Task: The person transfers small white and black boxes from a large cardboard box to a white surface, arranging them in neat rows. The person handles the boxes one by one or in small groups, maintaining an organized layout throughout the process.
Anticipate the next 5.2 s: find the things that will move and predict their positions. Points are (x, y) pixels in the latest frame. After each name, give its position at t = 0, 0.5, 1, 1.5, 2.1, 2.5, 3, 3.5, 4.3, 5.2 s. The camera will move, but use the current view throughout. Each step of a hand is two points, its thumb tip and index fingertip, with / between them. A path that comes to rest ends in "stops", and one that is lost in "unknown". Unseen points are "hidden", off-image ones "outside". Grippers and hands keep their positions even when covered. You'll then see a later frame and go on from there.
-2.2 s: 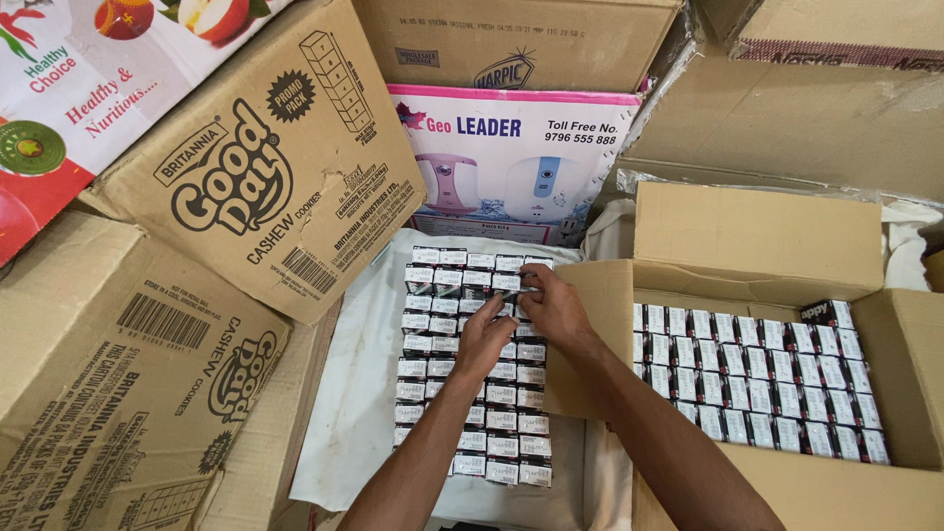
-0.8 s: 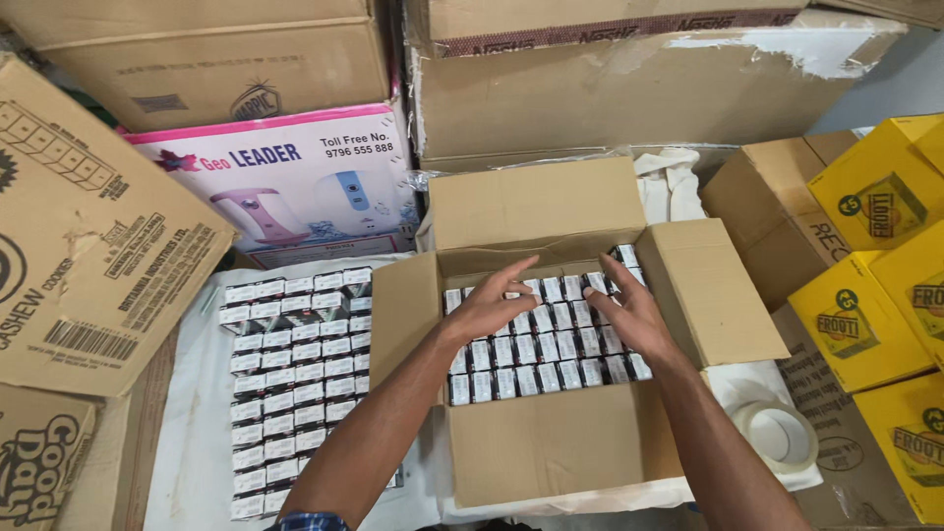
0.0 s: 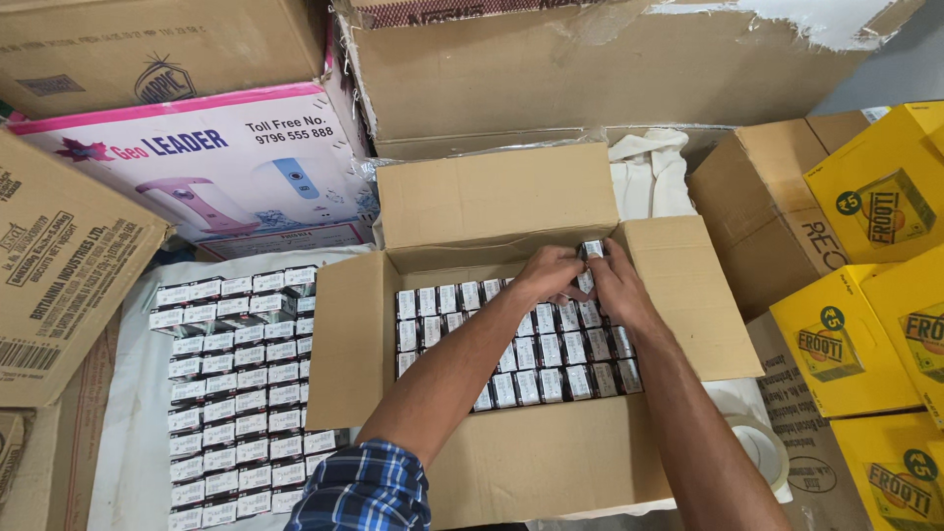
small white and black box: (592, 251) (574, 256) (546, 248) (452, 255) (307, 286) (300, 296) stops
left hand: (588, 264)/(572, 253) (580, 272)/(562, 264) (554, 264)/(534, 252) (432, 271)/(428, 249) (270, 302)/(270, 269) (278, 314)/(276, 290) (279, 313)/(277, 297) (284, 319)/(282, 297) (356, 329)/(361, 308) (406, 316)/(397, 294)
right hand: (592, 255)/(604, 244) (599, 251)/(604, 240) (565, 259)/(570, 238) (460, 267)/(461, 236) (314, 305)/(303, 268) (310, 306)/(292, 282) (304, 317)/(297, 299) (305, 316)/(297, 296) (410, 306)/(403, 286) (411, 322)/(406, 296)

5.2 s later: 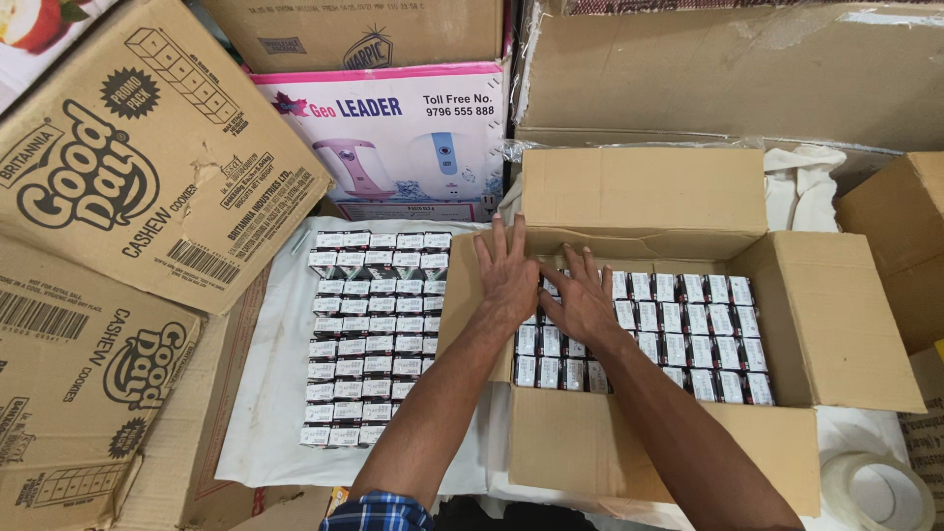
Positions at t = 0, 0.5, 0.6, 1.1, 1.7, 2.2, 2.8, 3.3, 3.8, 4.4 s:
small white and black box: hidden hidden hidden (537, 259) (480, 287) (387, 310) (320, 283) stops
left hand: (536, 289)/(528, 269) (529, 283)/(523, 268) (532, 280)/(525, 265) (534, 278)/(524, 248) (469, 286)/(469, 272) (361, 324)/(367, 308) (262, 292)/(297, 291) (269, 284)/(296, 284) (329, 305)/(319, 275) (493, 303)/(495, 275)
right hand: (542, 295)/(536, 271) (546, 295)/(536, 271) (548, 295)/(536, 271) (542, 295)/(537, 250) (475, 314)/(485, 265) (389, 328)/(382, 293) (327, 297)/(317, 272) (327, 300)/(318, 277) (361, 298)/(355, 266) (542, 298)/(536, 271)

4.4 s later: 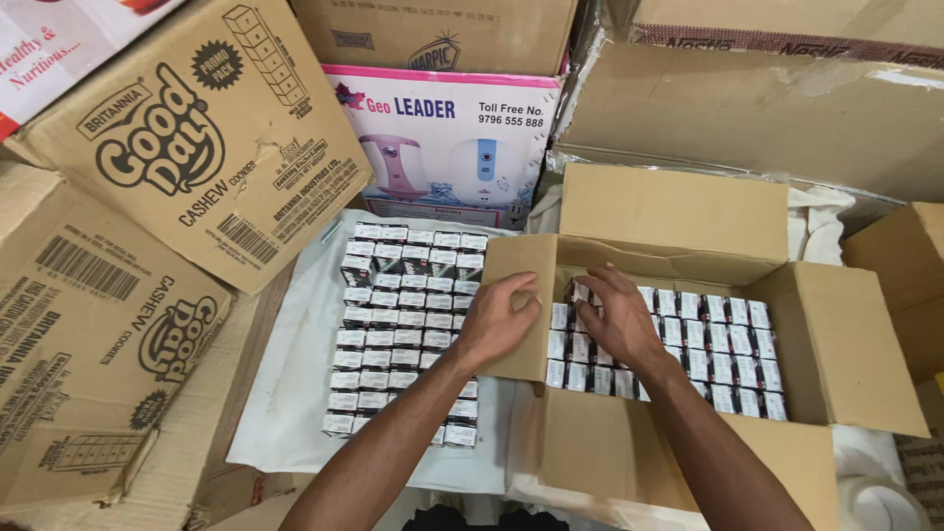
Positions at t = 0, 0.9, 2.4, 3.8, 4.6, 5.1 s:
small white and black box: (581, 291) hidden (462, 261) (385, 270) stops
left hand: (538, 304)/(539, 277) (585, 293)/(585, 295) (453, 262)/(445, 250) (390, 302)/(356, 278) (423, 307)/(415, 241) (554, 324)/(560, 270)
right hand: (582, 304)/(576, 278) (597, 312)/(592, 291) (477, 287)/(474, 254) (397, 289)/(392, 258) (477, 292)/(482, 242) (624, 305)/(628, 263)

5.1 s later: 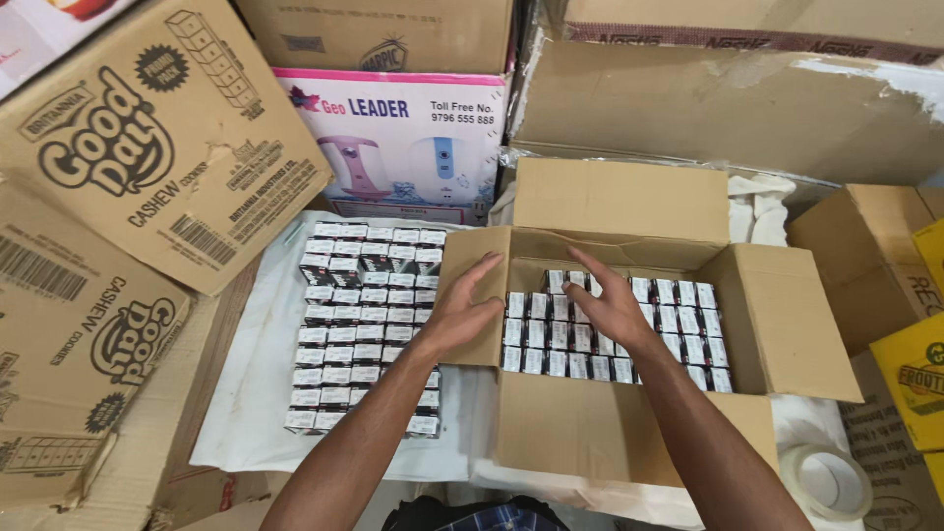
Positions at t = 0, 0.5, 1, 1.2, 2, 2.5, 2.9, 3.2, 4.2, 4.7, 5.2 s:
small white and black box: (555, 280) (555, 280) (556, 277) (555, 277) (560, 268) (466, 301) (400, 302) (375, 288) (367, 271) stops
left hand: (497, 307)/(503, 256) (556, 296)/(562, 263) (562, 292)/(556, 265) (560, 288)/(556, 265) (567, 277)/(563, 254) (457, 304)/(469, 279) (389, 308)/(395, 278) (362, 312)/(353, 289) (363, 319)/(365, 279) (359, 316)/(362, 278) (387, 320)/(392, 263)
right hand: (566, 287)/(570, 248) (572, 305)/(565, 284) (569, 307)/(566, 276) (567, 307)/(564, 277) (569, 280)/(571, 246) (473, 312)/(473, 277) (407, 318)/(407, 281) (388, 302)/(384, 271) (383, 286)/(373, 266) (367, 296)/(369, 265) (431, 303)/(434, 260)

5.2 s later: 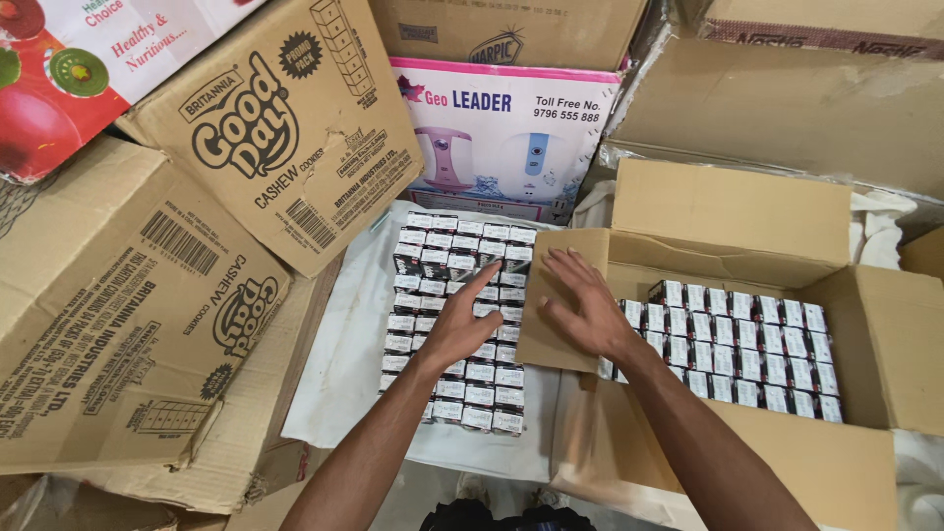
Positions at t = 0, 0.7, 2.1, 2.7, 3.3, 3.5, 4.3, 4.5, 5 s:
small white and black box: (668, 294) (668, 294) (663, 293) (666, 290) (670, 276) (625, 293) (492, 308) (488, 293) (495, 274)
left hand: (496, 316)/(501, 257) (650, 326)/(660, 274) (674, 305)/(659, 270) (689, 299)/(662, 262) (684, 285)/(661, 239) (634, 277)/(616, 241) (468, 290)/(485, 303) (456, 295)/(472, 300) (455, 280)/(482, 285)
right hand: (540, 302)/(541, 258) (691, 316)/(684, 286) (691, 317)/(686, 294) (688, 316)/(686, 292) (673, 296)/(685, 271) (654, 295)/(647, 258) (506, 318)/(504, 289) (499, 308)/(494, 278) (508, 285)/(498, 264)

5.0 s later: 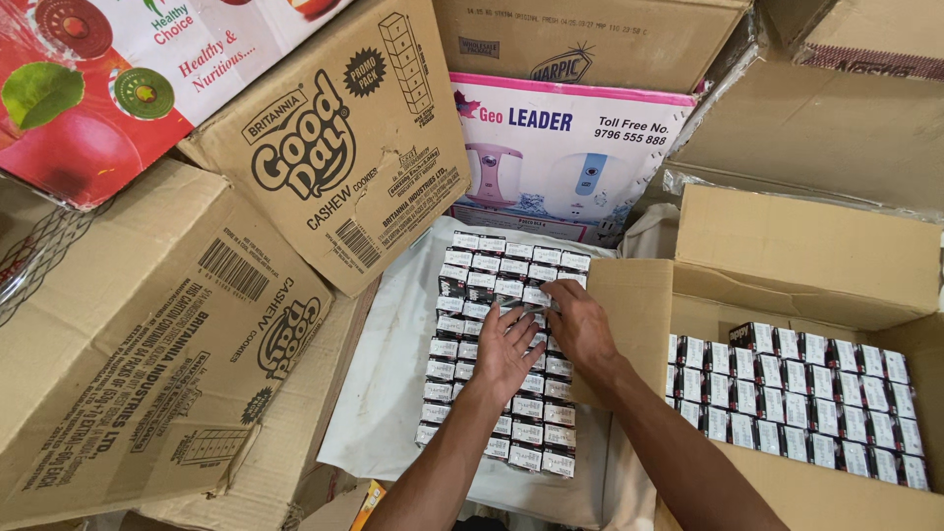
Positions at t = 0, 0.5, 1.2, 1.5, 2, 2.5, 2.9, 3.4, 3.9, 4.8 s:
small white and black box: (758, 336) (758, 336) (758, 336) (758, 336) (758, 336) (742, 329) (731, 328) (734, 314) (724, 321) (573, 294)
left hand: (495, 303)/(521, 308) (538, 320)/(536, 308) (594, 354)/(588, 292) (665, 357)/(667, 302) (752, 368)/(750, 326) (750, 355)/(730, 313) (743, 344)/(722, 311) (736, 320)/(682, 275) (705, 319)/(661, 269) (576, 328)/(553, 302)
right hand: (551, 312)/(542, 289) (548, 318)/(539, 299) (618, 336)/(614, 295) (704, 349)/(702, 303) (782, 373)/(774, 337) (768, 376)/(759, 341) (766, 379)/(755, 341) (766, 379)/(760, 345) (755, 356)/(761, 309) (587, 314)/(584, 283)

